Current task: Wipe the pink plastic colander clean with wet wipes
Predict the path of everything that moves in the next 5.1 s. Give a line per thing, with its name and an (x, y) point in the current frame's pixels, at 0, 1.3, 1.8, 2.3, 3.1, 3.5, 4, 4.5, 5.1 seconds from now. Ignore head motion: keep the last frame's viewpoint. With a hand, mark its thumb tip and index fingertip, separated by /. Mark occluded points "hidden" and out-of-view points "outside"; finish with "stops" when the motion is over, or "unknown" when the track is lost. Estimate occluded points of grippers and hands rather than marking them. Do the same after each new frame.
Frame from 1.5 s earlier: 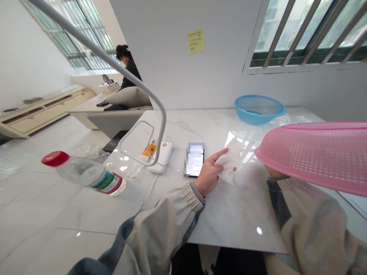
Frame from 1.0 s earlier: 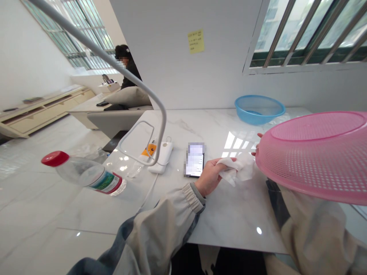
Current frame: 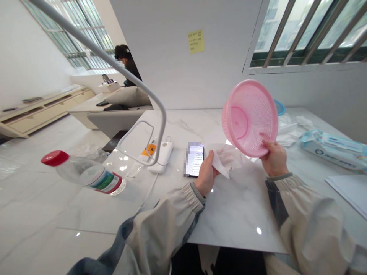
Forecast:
pink plastic colander: (250, 118) (243, 123) (239, 129) (241, 131) (261, 139) (261, 139) (263, 140) stops
white wet wipe: (226, 159) (219, 152) (219, 160) (217, 160) (225, 166) (227, 166) (228, 167) (229, 167) (229, 163)
left hand: (214, 149)/(224, 150) (227, 155)/(222, 147) (225, 158)/(222, 149) (228, 158)/(220, 147) (237, 163)/(235, 159) (237, 163)/(235, 166) (236, 167)/(235, 169) (232, 169)/(234, 170) (236, 166)/(233, 164)
right hand: (262, 141)/(263, 140) (260, 139)/(261, 136) (255, 143)/(255, 147) (248, 149)/(250, 140) (227, 160)/(227, 162) (227, 165)/(227, 167) (228, 167)/(231, 166) (229, 167)/(226, 165) (234, 158)/(235, 159)

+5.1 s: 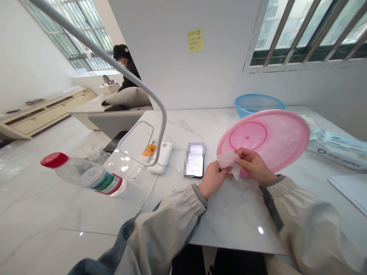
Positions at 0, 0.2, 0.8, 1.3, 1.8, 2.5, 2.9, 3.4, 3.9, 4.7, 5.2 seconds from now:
pink plastic colander: (264, 141) (265, 141) (261, 142) (260, 142) (262, 142) (263, 142) (260, 143) (257, 146) (243, 130) (256, 129) (251, 143)
white wet wipe: (229, 163) (230, 162) (233, 162) (233, 162) (234, 163) (235, 163) (233, 166) (233, 167) (222, 156) (233, 152) (277, 147)
left hand: (236, 166)/(234, 164) (237, 166)/(234, 165) (237, 169)/(230, 149) (238, 166)/(228, 148) (236, 165)/(230, 149) (231, 161)/(229, 148) (236, 164)/(231, 147) (226, 166)/(228, 157) (219, 157)/(215, 144) (222, 154)/(216, 143) (212, 151)/(207, 149)
right hand: (234, 158)/(235, 159) (234, 153)/(237, 153) (231, 154)/(232, 157) (234, 151)/(236, 153) (234, 150)/(236, 153) (235, 151)/(236, 154) (231, 155)/(233, 158) (230, 156)/(232, 158) (230, 178)/(228, 189) (239, 147)/(236, 142) (265, 139)/(269, 137)

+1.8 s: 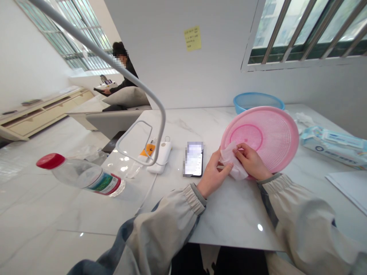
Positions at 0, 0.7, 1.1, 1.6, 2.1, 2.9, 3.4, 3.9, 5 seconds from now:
pink plastic colander: (260, 141) (261, 140) (258, 141) (255, 144) (241, 129) (254, 128) (249, 141) (247, 140) (258, 139)
white wet wipe: (233, 161) (233, 161) (232, 164) (231, 166) (220, 155) (231, 151) (274, 145) hidden (261, 147)
left hand: (234, 164)/(228, 147) (229, 160)/(227, 147) (234, 163)/(229, 145) (225, 165)/(226, 155) (217, 156)/(214, 143) (220, 153)/(214, 142) (210, 150)/(205, 148) (210, 151)/(206, 154) (234, 171)/(230, 169)
right hand: (233, 149)/(234, 152) (233, 149)/(235, 152) (230, 154)/(231, 157) (229, 155)/(231, 156) (228, 177)/(226, 188) (237, 146)/(234, 141) (262, 137)/(267, 136) unknown

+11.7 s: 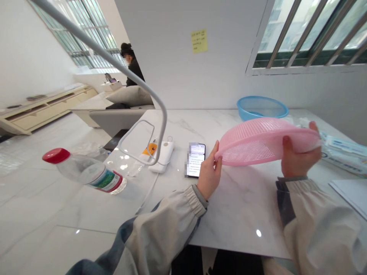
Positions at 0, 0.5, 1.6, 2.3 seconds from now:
pink plastic colander: (266, 142) (266, 142) (254, 138) (248, 138)
white wet wipe: (304, 141) hidden (265, 153) (265, 154)
left hand: (222, 156)/(218, 141) (221, 155)/(217, 141) (221, 154)/(218, 145) (218, 157)/(218, 150)

